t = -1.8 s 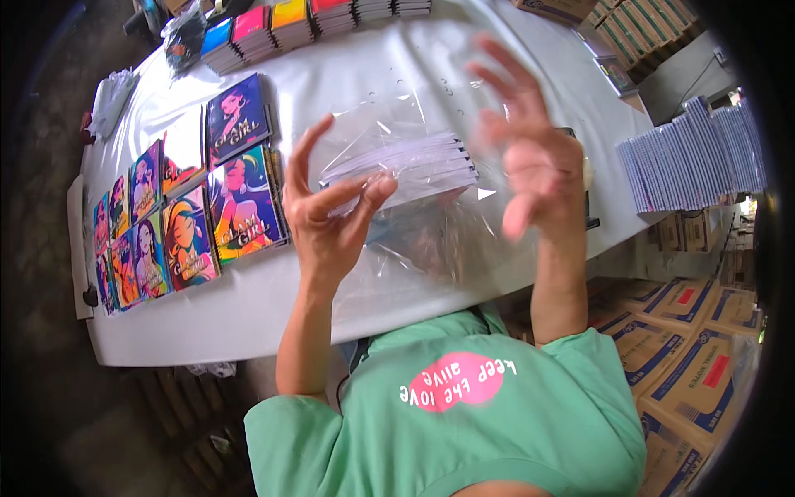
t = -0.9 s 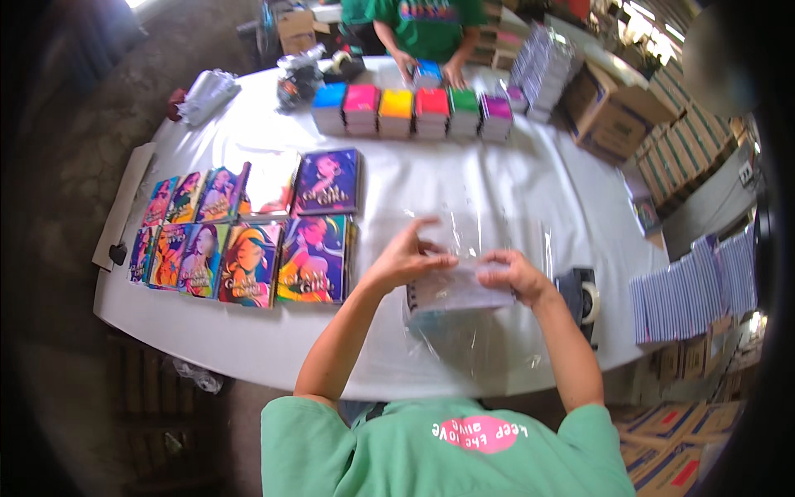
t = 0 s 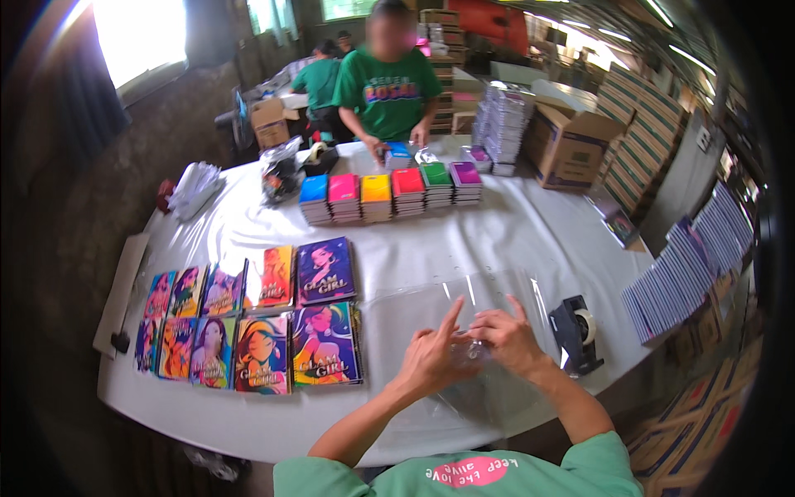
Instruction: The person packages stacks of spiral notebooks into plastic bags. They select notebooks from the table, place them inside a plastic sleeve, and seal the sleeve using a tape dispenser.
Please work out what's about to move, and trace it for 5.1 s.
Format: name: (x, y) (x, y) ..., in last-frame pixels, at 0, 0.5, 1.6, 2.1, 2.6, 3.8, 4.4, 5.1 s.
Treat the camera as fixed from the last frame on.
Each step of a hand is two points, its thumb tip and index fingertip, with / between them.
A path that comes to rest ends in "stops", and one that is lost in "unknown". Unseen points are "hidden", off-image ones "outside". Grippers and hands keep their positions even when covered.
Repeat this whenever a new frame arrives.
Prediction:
plastic-wrapped bundle of spiral notebooks: (470, 358) (467, 351) (469, 345) (447, 359) (462, 370) (460, 365) (466, 362) (460, 363)
left hand: (469, 356)/(472, 327) (451, 367)/(465, 367) (454, 369)/(459, 355) (492, 357)/(507, 308) (430, 407)/(421, 372) (425, 408)/(454, 368) (416, 414)/(468, 371) (404, 409)/(463, 369)
right hand: (480, 338)/(475, 338) (594, 347)/(595, 352) (474, 357)/(459, 376) (426, 401)/(428, 404) (483, 396)/(482, 352) (492, 401)/(466, 380) (506, 275)/(499, 265) (594, 372)/(590, 376)

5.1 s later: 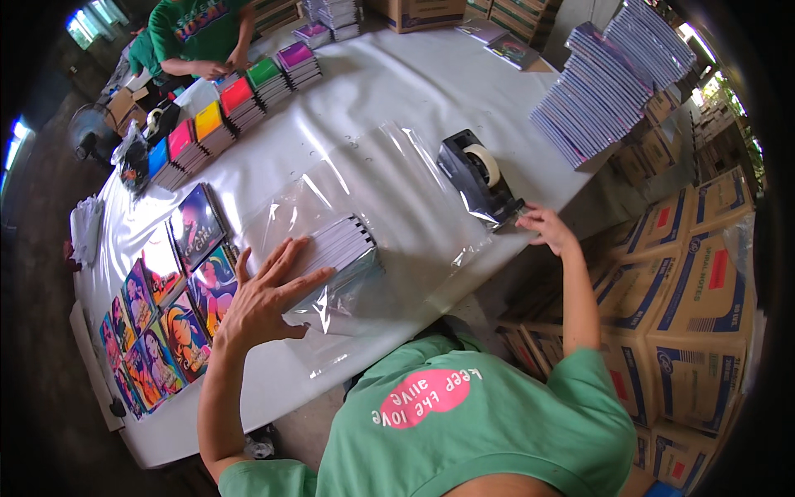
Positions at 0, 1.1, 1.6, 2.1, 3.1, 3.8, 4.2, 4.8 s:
plastic-wrapped bundle of spiral notebooks: (328, 263) (313, 271) (316, 263) (328, 263) (338, 265) (324, 259) (329, 260) (325, 265)
left hand: (297, 336)/(329, 272) (337, 283)/(337, 264) (314, 266)/(296, 261) (309, 252)/(299, 233) (316, 281)/(325, 276) (329, 280)/(319, 275) (327, 295)/(321, 264) (277, 285)/(306, 267)
right hand: (522, 214)/(519, 220) (332, 260)/(313, 259) (337, 250)/(335, 200) (337, 227)/(334, 220) (499, 191)/(498, 202) (410, 250)/(397, 258) (342, 287)/(348, 302) (365, 217)/(345, 210)

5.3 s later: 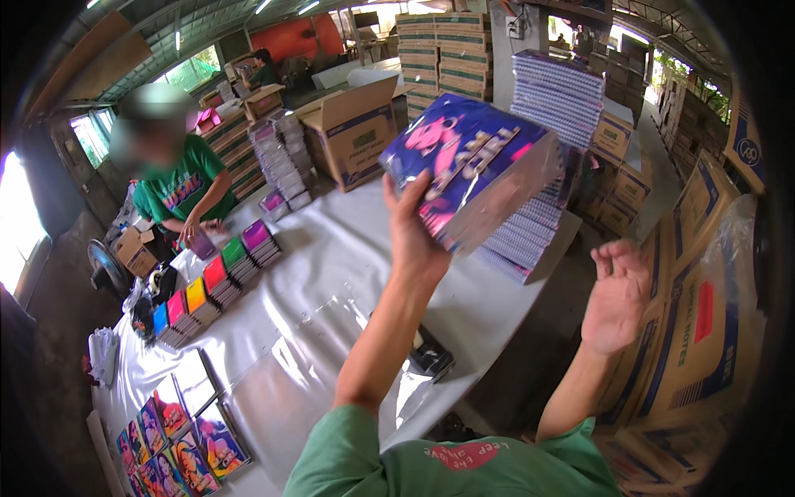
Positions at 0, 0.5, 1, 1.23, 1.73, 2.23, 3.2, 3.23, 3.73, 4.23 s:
plastic-wrapped bundle of spiral notebooks: (472, 168) (520, 146) (538, 149) (532, 143) hidden hidden hidden hidden hidden hidden
purple and rainbow Glam Girl notebook: (221, 441) (221, 441) (221, 441) (221, 441) (221, 441) outside hidden hidden hidden hidden
orange-face Glam Girl notebook: (197, 460) (197, 460) (197, 460) (197, 460) (197, 460) (197, 460) outside outside outside hidden
lime green Glam Girl notebook: (172, 473) (172, 473) (172, 473) (172, 473) (172, 473) (172, 473) (172, 473) (172, 473) outside outside
left hand: (421, 174)/(413, 156) (472, 147)/(441, 133) (469, 128)/(477, 128) (481, 172)/(459, 148) outside outside/(193, 486) outside outside outside outside
right hand: (635, 291)/(625, 253) (595, 210)/(601, 191) (571, 181)/(592, 169) (585, 190)/(615, 176) (239, 470)/(213, 442) outside/(188, 496) outside (170, 494)/(158, 492) outside outside

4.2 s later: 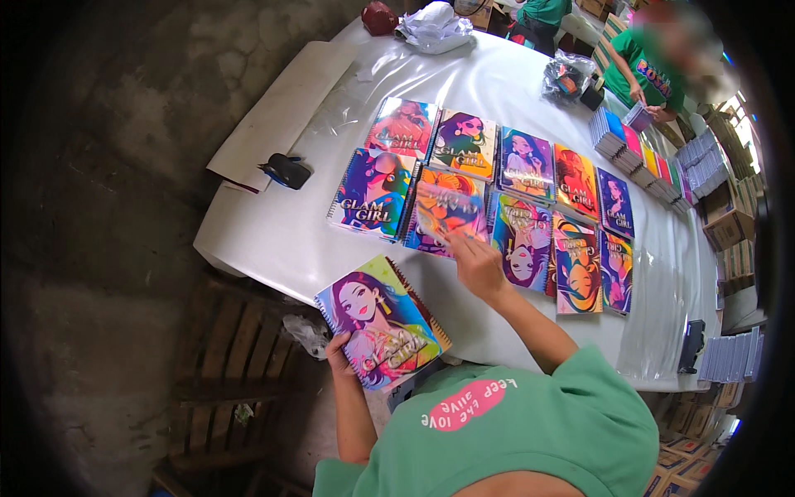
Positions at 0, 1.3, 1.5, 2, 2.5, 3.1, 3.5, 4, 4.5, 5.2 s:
stack of assorted spiral notebooks: (383, 326) (383, 263) (394, 254) (423, 252) (435, 237) (485, 257) (506, 269) (530, 257) (570, 269) (633, 323)
blue and teal Glam Girl notebook: (374, 191) (375, 249) (388, 241) hidden hidden hidden hidden hidden hidden hidden
pink and sky blue Glam Girl notebook: (401, 128) (409, 128) (380, 133) (417, 238) hidden hidden hidden hidden hidden hidden
cream Glam Girl notebook: (463, 144) (463, 144) (463, 144) (474, 141) (427, 223) hidden hidden hidden hidden hidden
lavender Glam Girl notebook: (527, 163) (527, 163) (527, 163) (527, 163) (527, 163) (526, 208) (506, 263) hidden hidden hidden
red and orange Glam Girl notebook: (575, 180) (575, 180) (575, 180) (575, 180) (575, 180) (575, 180) (579, 188) (530, 250) (569, 262) hidden
navy Glam Girl notebook: (615, 201) (615, 201) (615, 201) (615, 201) (615, 201) (615, 201) (615, 201) (615, 201) (629, 204) (632, 321)
left hand: (343, 336)/(353, 312) (341, 293)/(349, 265) (336, 272)/(358, 253) (361, 259)/(397, 242) (396, 253)/(411, 228) (425, 239)/(444, 226) (462, 263)/(483, 249) (507, 252)/(520, 245) (547, 258)/(554, 254) (623, 295)/(625, 303)
right hand: (443, 265)/(444, 250) (392, 157)/(392, 144) (441, 120)/(436, 116) (472, 163)/(469, 151) (483, 205)/(476, 187) (554, 190)/(559, 186) (576, 215)/(576, 197) (577, 250)/(575, 230) (646, 220)/(648, 209) (662, 344)/(666, 334)

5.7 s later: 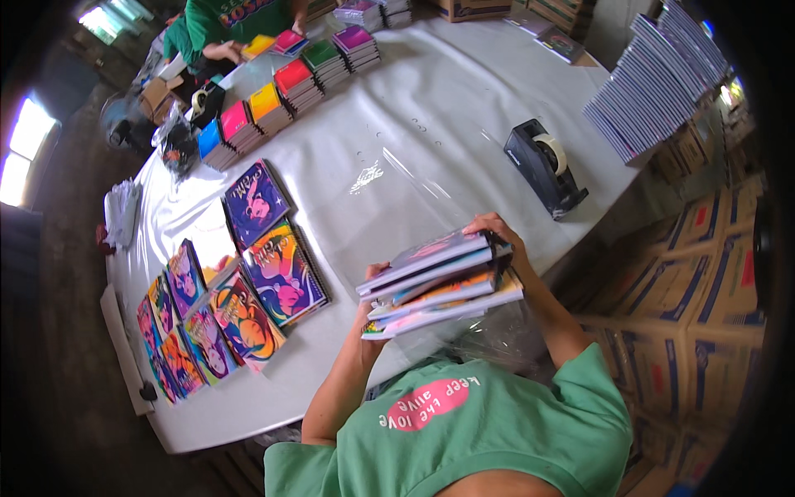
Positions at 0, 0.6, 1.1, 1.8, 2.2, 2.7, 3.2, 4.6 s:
stack of assorted spiral notebooks: (437, 283) (451, 228) (458, 236) (447, 220) (523, 150) (546, 175) (544, 171) (608, 185)
clear plastic wrapping sheet: (429, 217) (429, 217) (429, 217) (429, 217) (448, 289) (405, 242) (417, 247) (437, 224)
left hand: (380, 262)/(399, 264) (453, 285)/(378, 238) (448, 274)/(378, 229) (456, 255)/(399, 228) (430, 302)/(406, 280) (342, 172)/(323, 197) (451, 253)/(419, 230) (471, 155)/(466, 101)
right hand: (471, 275)/(470, 228) (494, 257)/(481, 178) (487, 263)/(477, 184) (464, 250)/(456, 201) (541, 193)/(553, 158) (579, 224)/(569, 181) (566, 215)/(566, 185) (624, 227)/(621, 204)

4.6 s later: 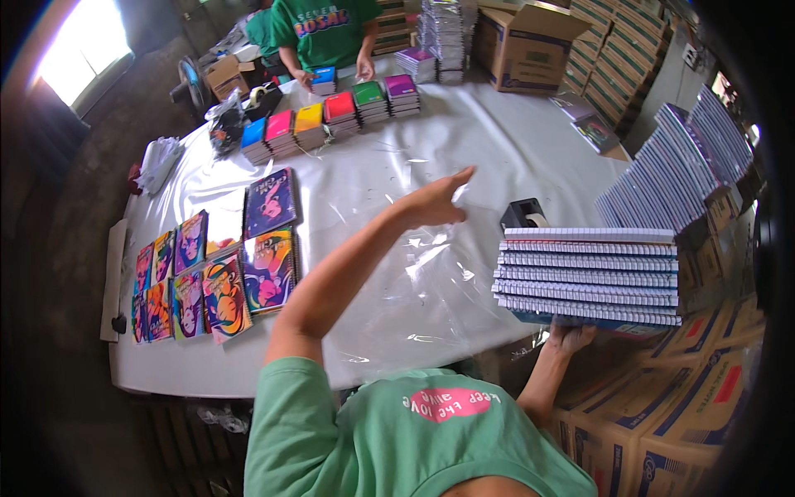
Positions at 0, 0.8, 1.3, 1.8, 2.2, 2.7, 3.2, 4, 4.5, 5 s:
stack of assorted spiral notebooks: (586, 276) (530, 225) (412, 282) (412, 304) (382, 268) (389, 271) (386, 268) (387, 266) (387, 268) (393, 268)
clear plastic wrapping sheet: (416, 273) (407, 289) (390, 284) (390, 284) (390, 284) (392, 291) (390, 289) (395, 283) (400, 280) (421, 279)
left hand: (458, 218)/(470, 168) (356, 303)/(324, 256) (340, 324)/(290, 276) (400, 320)/(357, 286) (372, 270)/(336, 257) (333, 298)/(314, 288) (322, 311)/(302, 263) (400, 300)/(377, 241) (375, 290)/(363, 246) (386, 297)/(379, 253)
right hand: (592, 320)/(596, 297) (551, 274)/(556, 237) (422, 314)/(423, 263) (424, 311)/(432, 271) (396, 274)/(396, 257) (396, 274)/(401, 267) (391, 270)/(398, 266) (394, 269)/(408, 259) (389, 265)/(422, 231) (474, 231)/(477, 230)

